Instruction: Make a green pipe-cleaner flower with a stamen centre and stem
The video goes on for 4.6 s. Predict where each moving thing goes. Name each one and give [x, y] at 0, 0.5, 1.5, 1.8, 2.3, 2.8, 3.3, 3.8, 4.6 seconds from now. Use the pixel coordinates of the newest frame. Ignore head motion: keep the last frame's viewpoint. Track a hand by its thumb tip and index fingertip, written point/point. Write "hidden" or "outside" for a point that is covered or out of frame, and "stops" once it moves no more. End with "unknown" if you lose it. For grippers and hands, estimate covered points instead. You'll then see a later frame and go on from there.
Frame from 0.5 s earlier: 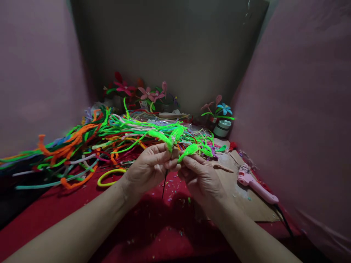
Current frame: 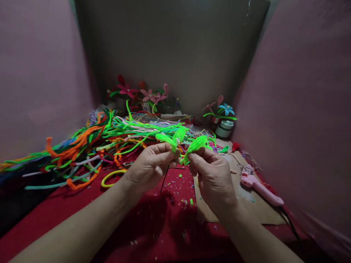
green pipe-cleaner flower with stem: [174, 142] [177, 143] [181, 149] [181, 149] [180, 152] [182, 150] [184, 148] stops
green pipe-cleaner petal: [197, 144] [191, 143] [193, 148] [193, 150] [194, 154] [195, 153] [198, 151] [198, 151] [195, 150]
left hand: [177, 152]/[176, 152] [179, 153]/[178, 152] [182, 157]/[179, 156] [180, 161]/[177, 160] [180, 164]/[182, 158] [181, 162]/[178, 159] [183, 162]/[180, 157] [183, 162]/[185, 161] [181, 159]/[183, 162]
right hand: [187, 154]/[188, 153] [181, 154]/[182, 154] [181, 156]/[186, 154] [181, 158]/[182, 151] [179, 160]/[178, 165] [182, 160]/[182, 163] [183, 157]/[187, 161] [185, 158]/[186, 160] [184, 156]/[180, 149]

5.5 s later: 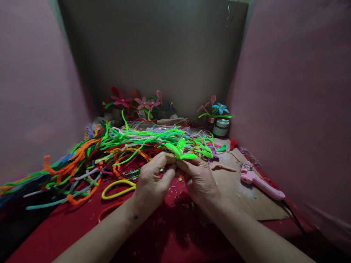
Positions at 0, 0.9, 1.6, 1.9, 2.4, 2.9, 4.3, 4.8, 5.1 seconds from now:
green pipe-cleaner flower with stem: [179, 152] [179, 153] [176, 153] [176, 155] [167, 146] [167, 145] [164, 145] [166, 147] [178, 157]
green pipe-cleaner petal: [188, 156] [188, 159] [172, 160] [169, 160] hidden hidden hidden hidden hidden
green pipe-cleaner petal: hidden hidden hidden hidden hidden hidden [210, 127] [197, 148] [201, 160]
left hand: [178, 165]/[181, 170] [177, 166]/[179, 162] [177, 164]/[176, 164] [179, 165]/[176, 165] [172, 156]/[165, 158] [171, 156]/[164, 158] [169, 155]/[164, 157] [172, 157]/[173, 155] [184, 169]/[185, 167]
right hand: [178, 162]/[180, 160] [178, 164]/[183, 158] [177, 165]/[180, 159] [177, 166]/[178, 161] [215, 155]/[216, 157] [217, 130]/[219, 131] [208, 128]/[208, 129] [198, 152]/[199, 149] [195, 162]/[198, 157]

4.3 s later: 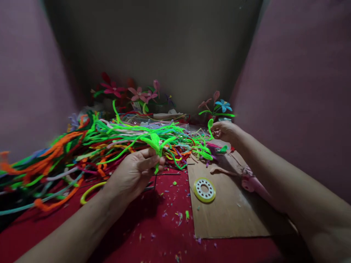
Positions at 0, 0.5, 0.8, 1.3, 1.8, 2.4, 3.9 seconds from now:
green pipe-cleaner flower with stem: [157, 146] [159, 149] [173, 164] [170, 161] [172, 159] [172, 158] [152, 142]
pink hot glue gun: [254, 185] [254, 185] [254, 185] [254, 185] [254, 185] [255, 185] [207, 165]
green pipe-cleaner petal: [211, 126] [197, 153] [201, 168] [194, 163] [193, 162] [192, 158] [164, 139]
left hand: [162, 159]/[156, 160] [165, 163]/[168, 159] [180, 180]/[182, 176] [176, 174]/[177, 175] [179, 176]/[175, 177] [178, 172]/[171, 172] [156, 153]/[156, 158]
right hand: [208, 127]/[208, 128] [198, 159]/[199, 154] [194, 171]/[198, 165] [206, 165]/[197, 155] [207, 164]/[205, 156] [258, 191]/[256, 175] [204, 180]/[193, 185]

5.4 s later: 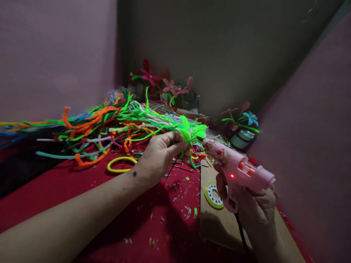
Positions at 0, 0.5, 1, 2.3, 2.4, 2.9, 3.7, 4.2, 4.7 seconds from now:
green pipe-cleaner flower with stem: [188, 133] [188, 133] [188, 132] [188, 133] [189, 134] [193, 137] [199, 142] [199, 144] [200, 145]
pink hot glue gun: hidden hidden hidden [268, 206] [268, 206] [276, 215] stops
green pipe-cleaner petal: [200, 134] [201, 134] [200, 134] [204, 134] [205, 136] [212, 141] [228, 146] [215, 146] [214, 150]
left hand: [191, 144]/[189, 148] [191, 144]/[189, 148] [191, 144]/[189, 148] [193, 144]/[189, 144] [193, 145]/[190, 145] [200, 154]/[198, 151] [203, 156]/[209, 149] [199, 155]/[206, 146] [201, 160]/[209, 151]

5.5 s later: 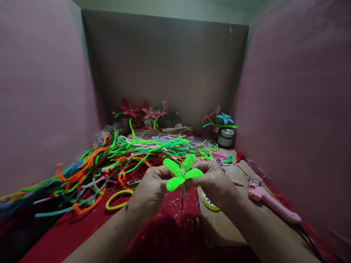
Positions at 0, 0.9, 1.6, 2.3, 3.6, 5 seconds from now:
green pipe-cleaner flower with stem: [182, 174] [183, 171] [184, 169] [185, 162] [187, 167] [183, 164]
green pipe-cleaner petal: [194, 174] [187, 184] [192, 181] [194, 165] [200, 167] hidden
left hand: [186, 184]/[186, 181] [181, 179]/[178, 178] [176, 179]/[182, 181] [180, 174]/[182, 177] [188, 181]/[187, 195] [185, 175]/[184, 185]
right hand: [183, 182]/[184, 183] [178, 182]/[178, 171] [178, 180]/[183, 185] [182, 171]/[190, 183] [186, 179]/[190, 186] [184, 171]/[186, 184]

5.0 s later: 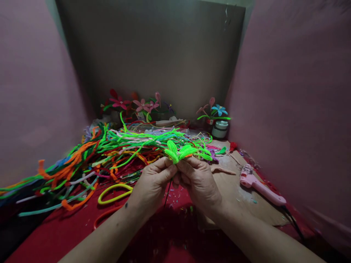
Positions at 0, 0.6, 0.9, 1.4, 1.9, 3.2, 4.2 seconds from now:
green pipe-cleaner flower with stem: [177, 154] [165, 145] [164, 145] [162, 145] [162, 144] [165, 149] [165, 149]
green pipe-cleaner petal: hidden hidden hidden hidden [202, 124] [195, 202] [208, 136]
left hand: [179, 165]/[178, 176] [170, 155]/[164, 165] [169, 156]/[164, 166] [165, 154]/[162, 164] [165, 155]/[162, 159] [169, 159]/[167, 160] [167, 159]/[166, 159]
right hand: [178, 161]/[180, 174] [200, 144]/[197, 144] unknown

